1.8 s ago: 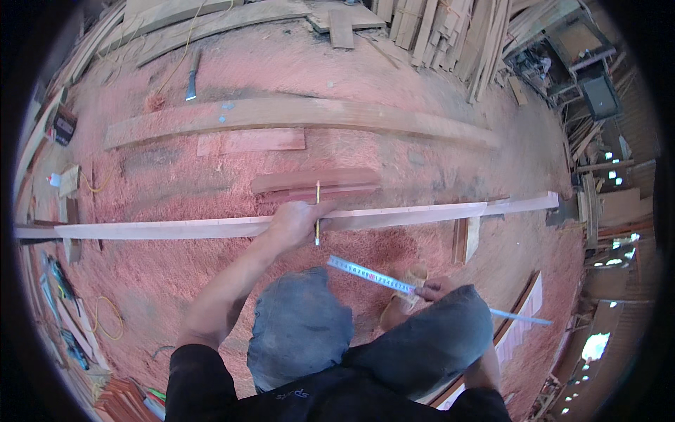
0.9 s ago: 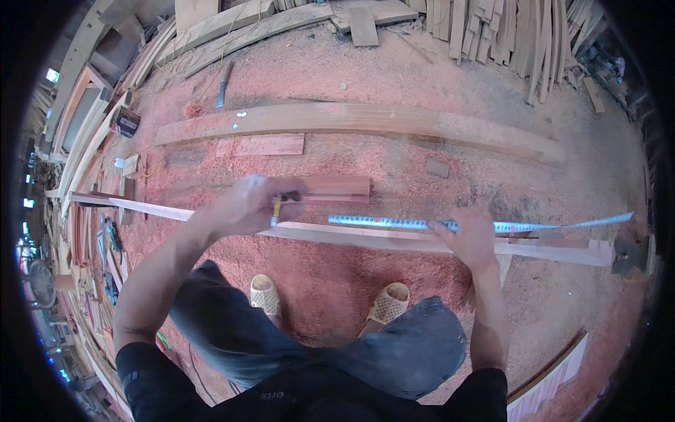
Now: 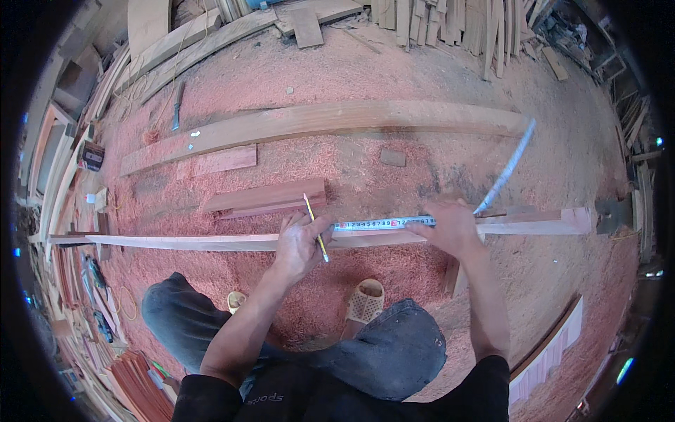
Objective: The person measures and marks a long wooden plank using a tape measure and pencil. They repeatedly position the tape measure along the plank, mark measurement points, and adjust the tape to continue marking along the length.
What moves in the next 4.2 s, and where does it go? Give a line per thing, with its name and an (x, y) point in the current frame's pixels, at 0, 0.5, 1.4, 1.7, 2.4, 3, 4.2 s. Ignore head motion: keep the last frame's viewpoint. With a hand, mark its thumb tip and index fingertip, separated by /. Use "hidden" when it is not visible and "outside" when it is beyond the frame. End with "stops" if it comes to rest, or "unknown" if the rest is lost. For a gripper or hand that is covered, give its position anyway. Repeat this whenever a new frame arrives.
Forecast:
blue-white measuring tape strip: (424, 222) (453, 220) (477, 282) (433, 259) (416, 225) (409, 222) (410, 222)
yellow pencil: (315, 227) (326, 225) (334, 230) (333, 234) (325, 225) stops
left hand: (329, 233)/(330, 222) (334, 230)/(337, 222) (342, 237)/(349, 223) (339, 245)/(348, 227) (335, 234)/(340, 217) (331, 231)/(333, 217) (333, 227)/(335, 215)
right hand: (409, 227)/(428, 213) (533, 213)/(561, 209) (499, 306)/(511, 289) (437, 278)/(440, 262) (411, 226)/(425, 220) (410, 226)/(426, 217) (409, 226)/(429, 215)

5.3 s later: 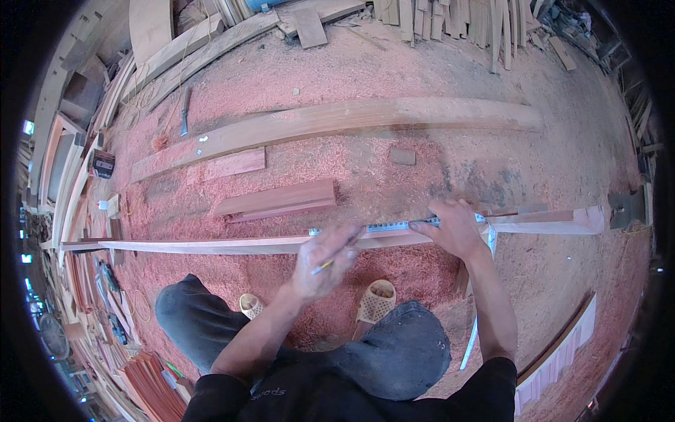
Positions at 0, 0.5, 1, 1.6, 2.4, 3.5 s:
yellow pencil: (335, 255) (380, 296) (368, 263) (378, 276) (376, 256) (372, 256)
left hand: (350, 244)/(355, 224) (393, 294)/(397, 280) (384, 256)/(384, 246) (394, 266)/(396, 255) (392, 248)/(393, 239) (390, 249)/(391, 237)

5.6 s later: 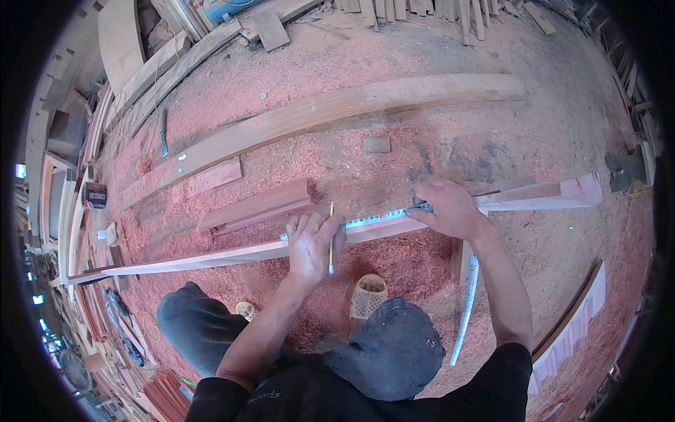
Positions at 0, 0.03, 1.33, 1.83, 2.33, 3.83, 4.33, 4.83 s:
yellow pencil: (331, 238) (331, 239) (319, 234) (316, 236) (319, 237) (334, 230) stops
left hand: (339, 233)/(340, 219) (339, 233)/(340, 219) (329, 228)/(329, 219) (326, 230)/(325, 221) (328, 230)/(328, 221) (338, 228)/(338, 218) (336, 227)/(335, 219) (338, 224)/(334, 210)
right hand: (412, 214)/(423, 203) (412, 213)/(423, 202) (427, 209)/(427, 201) stops

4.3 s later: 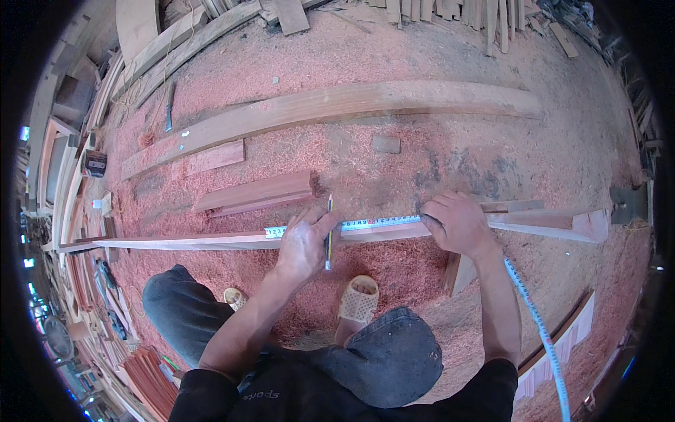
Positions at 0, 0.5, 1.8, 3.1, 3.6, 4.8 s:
blue-white measuring tape strip: (415, 219) (413, 219) (410, 220) (411, 219) (434, 261) (396, 244)
yellow pencil: (329, 232) (329, 230) (382, 254) (277, 218) (311, 225) (352, 247)
left hand: (335, 229)/(335, 221) (338, 227)/(336, 211) (397, 245)/(399, 233) (302, 216)/(299, 194) (329, 215)/(331, 202) (344, 253)/(363, 243)
right hand: (426, 222)/(430, 217) (425, 221)/(429, 215) (424, 223)/(427, 219) (425, 225)/(429, 219) (440, 278)/(443, 279) (349, 260)/(347, 234)

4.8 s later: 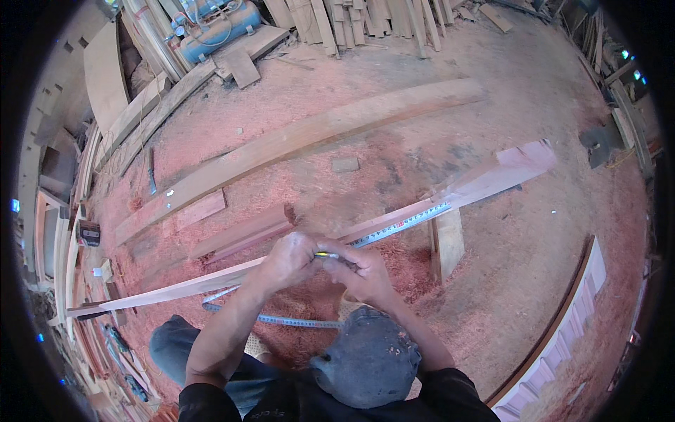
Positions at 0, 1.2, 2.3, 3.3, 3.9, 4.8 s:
blue-white measuring tape strip: (364, 242) (289, 250) (275, 253) (266, 254) stops
yellow pencil: (327, 254) (413, 217) (419, 292) (438, 273) (444, 263) (445, 237)
left hand: (322, 263)/(338, 250) (358, 228)/(356, 223) (349, 229)/(347, 222) (337, 235)/(335, 229) stops
right hand: (325, 265)/(319, 243) (408, 211)/(413, 196) (440, 268)/(423, 274) (471, 264)/(445, 265) (470, 260)/(446, 260) (447, 231)/(435, 224)

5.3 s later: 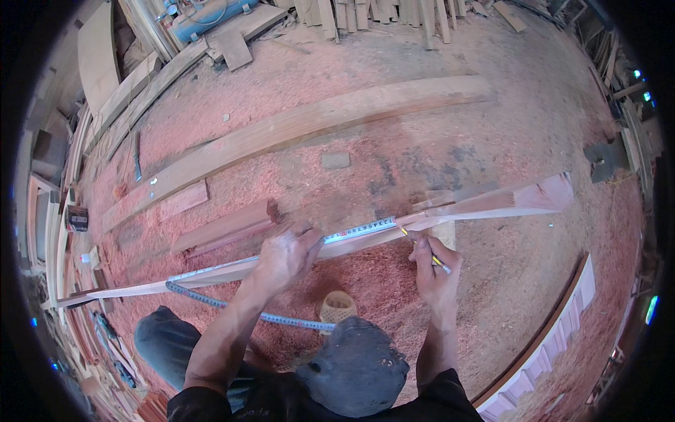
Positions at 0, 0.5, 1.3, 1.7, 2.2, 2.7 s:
blue-white measuring tape strip: (246, 261) (245, 260) (265, 256) (268, 254) (267, 256) (336, 158)
yellow pencil: (425, 249) (423, 247) (371, 307) (361, 305) (362, 307) (509, 388)
left hand: (318, 246)/(317, 238) (319, 244)/(319, 236) (340, 236)/(339, 228) (345, 235)/(347, 225) (345, 236)/(347, 226) (311, 178)/(314, 166)
right hand: (421, 239)/(411, 233) (416, 236)/(409, 231) (360, 297)/(359, 298) (347, 298)/(346, 297) (346, 298)/(343, 296) (517, 405)/(500, 386)

